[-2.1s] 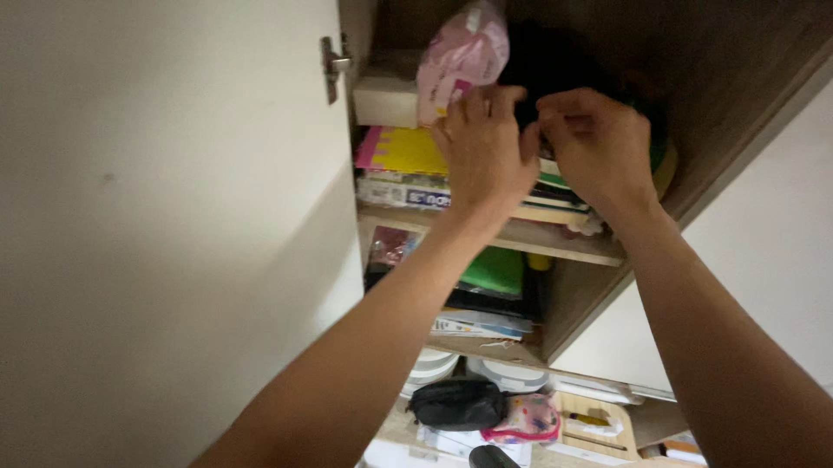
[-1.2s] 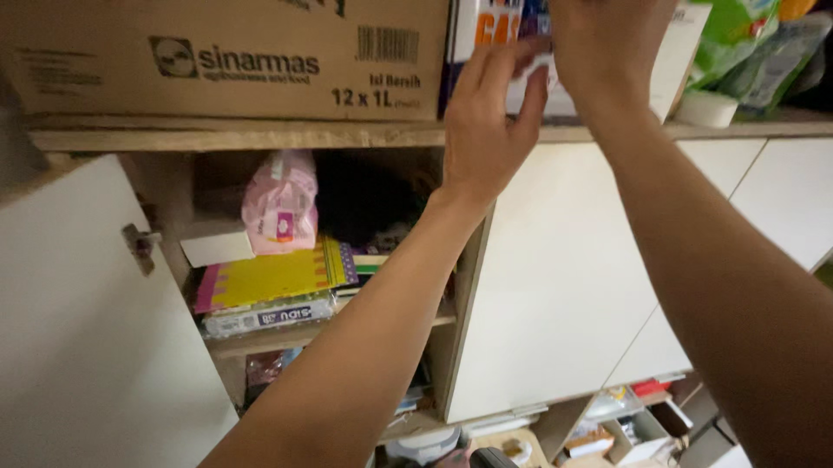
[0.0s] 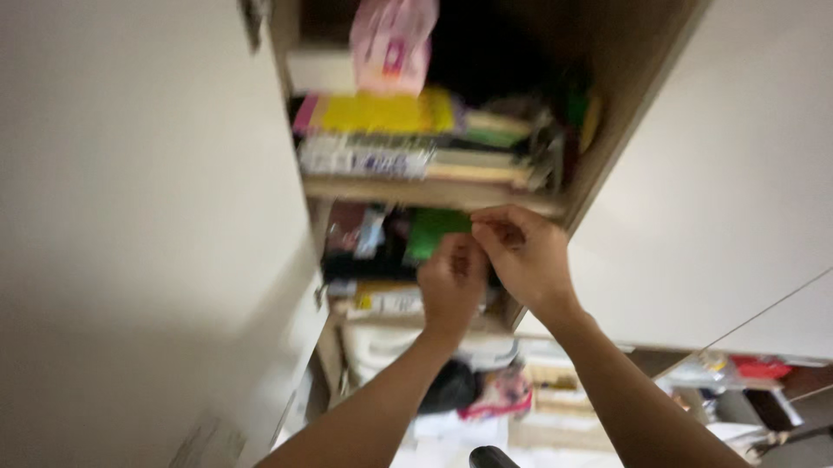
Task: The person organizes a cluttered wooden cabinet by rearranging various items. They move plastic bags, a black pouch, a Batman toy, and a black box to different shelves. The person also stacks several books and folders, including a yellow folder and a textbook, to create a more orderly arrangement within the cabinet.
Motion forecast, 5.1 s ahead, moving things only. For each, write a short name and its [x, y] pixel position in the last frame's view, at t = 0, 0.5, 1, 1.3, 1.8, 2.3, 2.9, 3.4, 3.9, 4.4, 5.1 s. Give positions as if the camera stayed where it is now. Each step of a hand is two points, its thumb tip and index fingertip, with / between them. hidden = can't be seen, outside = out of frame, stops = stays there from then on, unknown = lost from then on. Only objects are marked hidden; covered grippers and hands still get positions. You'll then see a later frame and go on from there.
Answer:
green packet in clear plastic: [436, 231] [436, 231] [436, 231] [449, 259] [461, 267] [479, 263] [459, 295] [441, 314] [434, 324] [436, 316] [442, 314]
yellow plastic bag: [475, 246] [475, 246] [475, 246] [475, 246] [475, 246] [475, 246] [475, 246] [475, 246] [456, 238] [466, 259] [485, 258]
left hand: [476, 243]/[475, 239] [423, 312]/[417, 304] [429, 309]/[423, 291] [429, 310]/[424, 293] [436, 310]/[422, 293] [495, 324]/[492, 291] [447, 298]/[455, 290] [437, 322]/[434, 306] [431, 333]/[425, 311] [432, 326]/[424, 305] [443, 331]/[429, 316]
right hand: [482, 224]/[482, 213] [457, 314]/[459, 303] [464, 289]/[462, 267] [464, 284]/[465, 273] [489, 278]/[494, 274] [507, 272]/[510, 265] [490, 309]/[494, 305] [496, 297]/[491, 292] [472, 241]/[470, 243] [496, 251]/[477, 238] [509, 251]/[494, 240]

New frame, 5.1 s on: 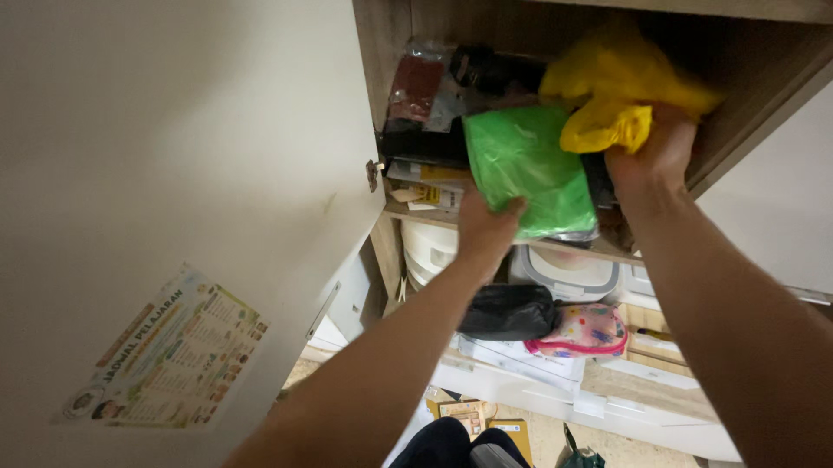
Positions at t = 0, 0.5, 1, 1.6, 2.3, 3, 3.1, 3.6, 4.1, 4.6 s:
green packet in clear plastic: [530, 172] [533, 149] [514, 132] [547, 75] [530, 235] [513, 326] [513, 322] [592, 317] [637, 318] [623, 325]
yellow plastic bag: [622, 88] [625, 90] [693, 106] outside hidden [698, 465] [695, 445] [731, 377] [712, 391] [687, 406]
left hand: [524, 204]/[506, 182] [538, 182]/[520, 194] [534, 154]/[515, 156] [565, 106]/[552, 97] [507, 301]/[503, 285] [498, 359]/[496, 346] [501, 353]/[499, 341] [588, 351]/[577, 340] [633, 348]/[623, 337] [623, 349]/[610, 339]
right hand: [666, 85]/[642, 64] [681, 105]/[660, 82] [734, 120]/[689, 102] [821, 213]/[751, 194] [680, 346]/[639, 321] [629, 396]/[601, 383] [630, 390]/[603, 381] [683, 385]/[669, 372] [732, 377]/[713, 362] [717, 383]/[707, 368]

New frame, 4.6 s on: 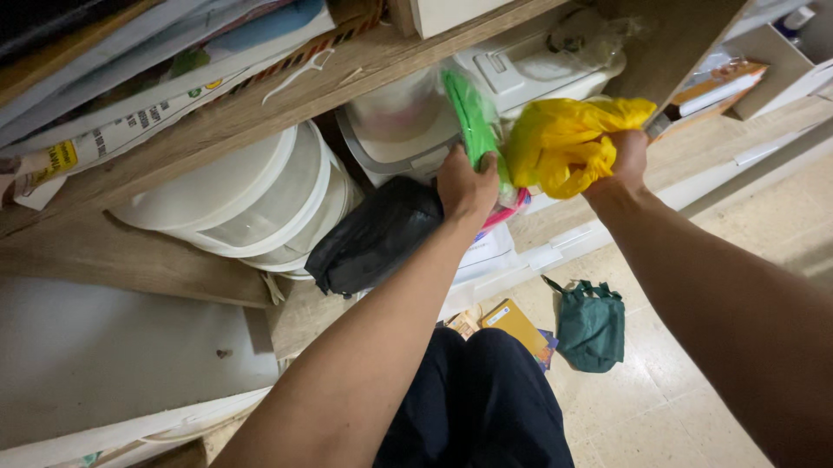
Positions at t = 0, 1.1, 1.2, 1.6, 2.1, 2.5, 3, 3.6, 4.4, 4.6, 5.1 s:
green packet in clear plastic: [474, 124] [468, 86] [454, 40] hidden hidden hidden hidden hidden hidden hidden hidden
left hand: [492, 152]/[474, 152] [456, 114]/[450, 112] [439, 90]/[437, 93] unknown
right hand: [609, 103]/[589, 96] [526, 80]/[536, 94] [527, 59]/[517, 92] unknown

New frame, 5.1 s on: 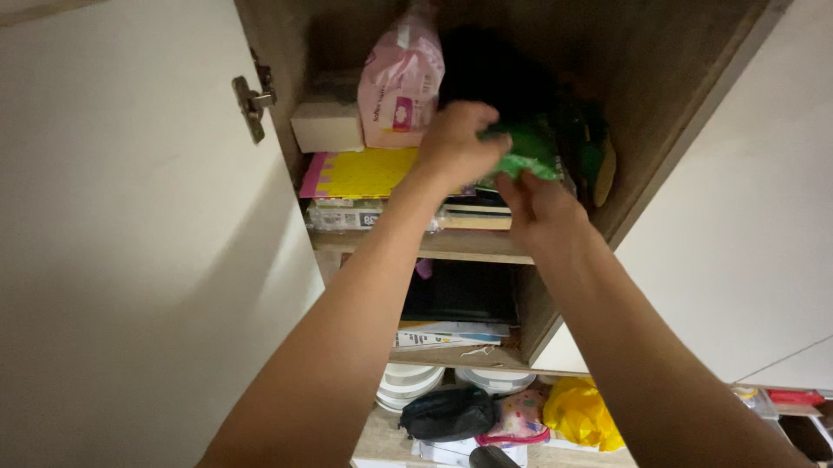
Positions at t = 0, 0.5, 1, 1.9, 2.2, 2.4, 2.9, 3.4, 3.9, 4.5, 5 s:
green packet in clear plastic: [523, 152] [499, 146] [471, 174] stops
small clear packet with reddish-pink contents: [363, 264] [363, 264] [363, 264] [365, 259] [369, 261] [367, 252] [373, 255] [384, 300] [423, 336] [448, 350] [504, 380]
light blue wrapped pad: [385, 271] [385, 271] [385, 271] [390, 265] [397, 266] [395, 264] [398, 258] [411, 290] [398, 308] [405, 312] [429, 313]
beige strip: hidden hidden hidden hidden hidden hidden hidden hidden [384, 352] [393, 353] [419, 349]
left hand: [506, 141]/[494, 123] [469, 186]/[493, 149] [471, 243]/[480, 228] [391, 299]/[382, 300] [386, 281]/[377, 281] [381, 276]/[370, 275] [382, 289]/[366, 285] [401, 332]/[382, 327] [440, 379]/[430, 363] [432, 371]/[429, 364] [439, 366]/[442, 354]
right hand: [528, 175]/[518, 171] [526, 163]/[520, 170] [538, 204]/[527, 214] [494, 337]/[489, 332] [483, 333]/[485, 322] [482, 334]/[483, 320] [465, 341]/[474, 321] [465, 338]/[473, 322] [443, 355]/[450, 342] [470, 360]/[466, 352] [518, 384]/[508, 381]

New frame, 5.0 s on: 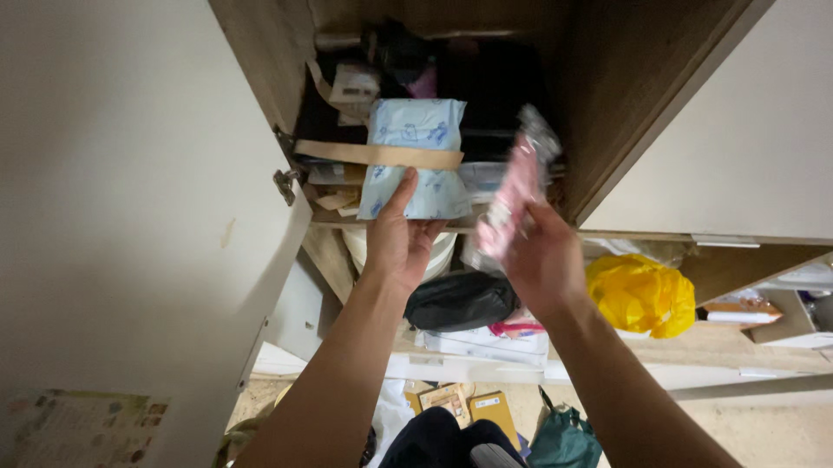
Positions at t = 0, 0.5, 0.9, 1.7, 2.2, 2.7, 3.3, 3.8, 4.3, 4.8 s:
small clear packet with reddish-pink contents: [514, 192] [535, 307] [539, 317] [532, 307] [534, 274] stops
light blue wrapped pad: [414, 159] [430, 173] [435, 199] [431, 185] [419, 142] [405, 85] outside outside outside outside
beige strip: [379, 155] [381, 168] [388, 167] [387, 167] [382, 139] [336, 90] [319, 97] [281, 173] stops
left hand: [410, 175]/[417, 167] [429, 196]/[433, 182] [436, 200]/[434, 186] [436, 206]/[425, 193] [418, 164]/[404, 153] [351, 36]/[361, 48] [337, 8]/[339, 40] outside unknown
right hand: [534, 208]/[519, 204] [547, 314]/[542, 313] [536, 319]/[537, 320] [537, 297]/[542, 298] [494, 214]/[486, 213] [443, 69]/[441, 69] outside outside unknown

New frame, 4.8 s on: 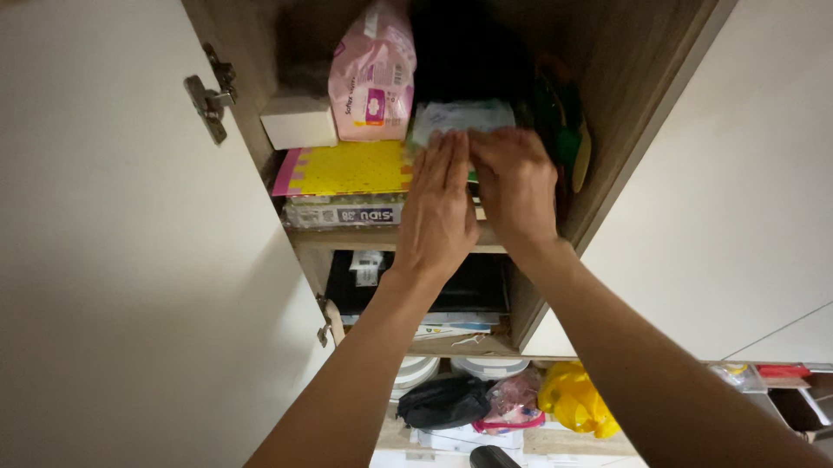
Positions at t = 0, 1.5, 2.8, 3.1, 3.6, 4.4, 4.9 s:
light blue wrapped pad: [462, 122] hidden hidden hidden [473, 147] stops
flat black box with pink label: hidden [456, 304] [459, 322] [466, 334] [453, 335] [474, 365] [478, 316]
left hand: [458, 195]/[456, 134] [448, 363]/[448, 334] [447, 349]/[433, 330] [445, 353]/[430, 340] [434, 323]/[431, 323] [462, 357]/[456, 349] [467, 309]/[467, 301]
right hand: [482, 159]/[467, 135] [455, 349]/[443, 329] [477, 348]/[481, 347] [492, 368]/[494, 355] [487, 377]/[480, 363] [488, 348]/[488, 345] [515, 335]/[505, 319]

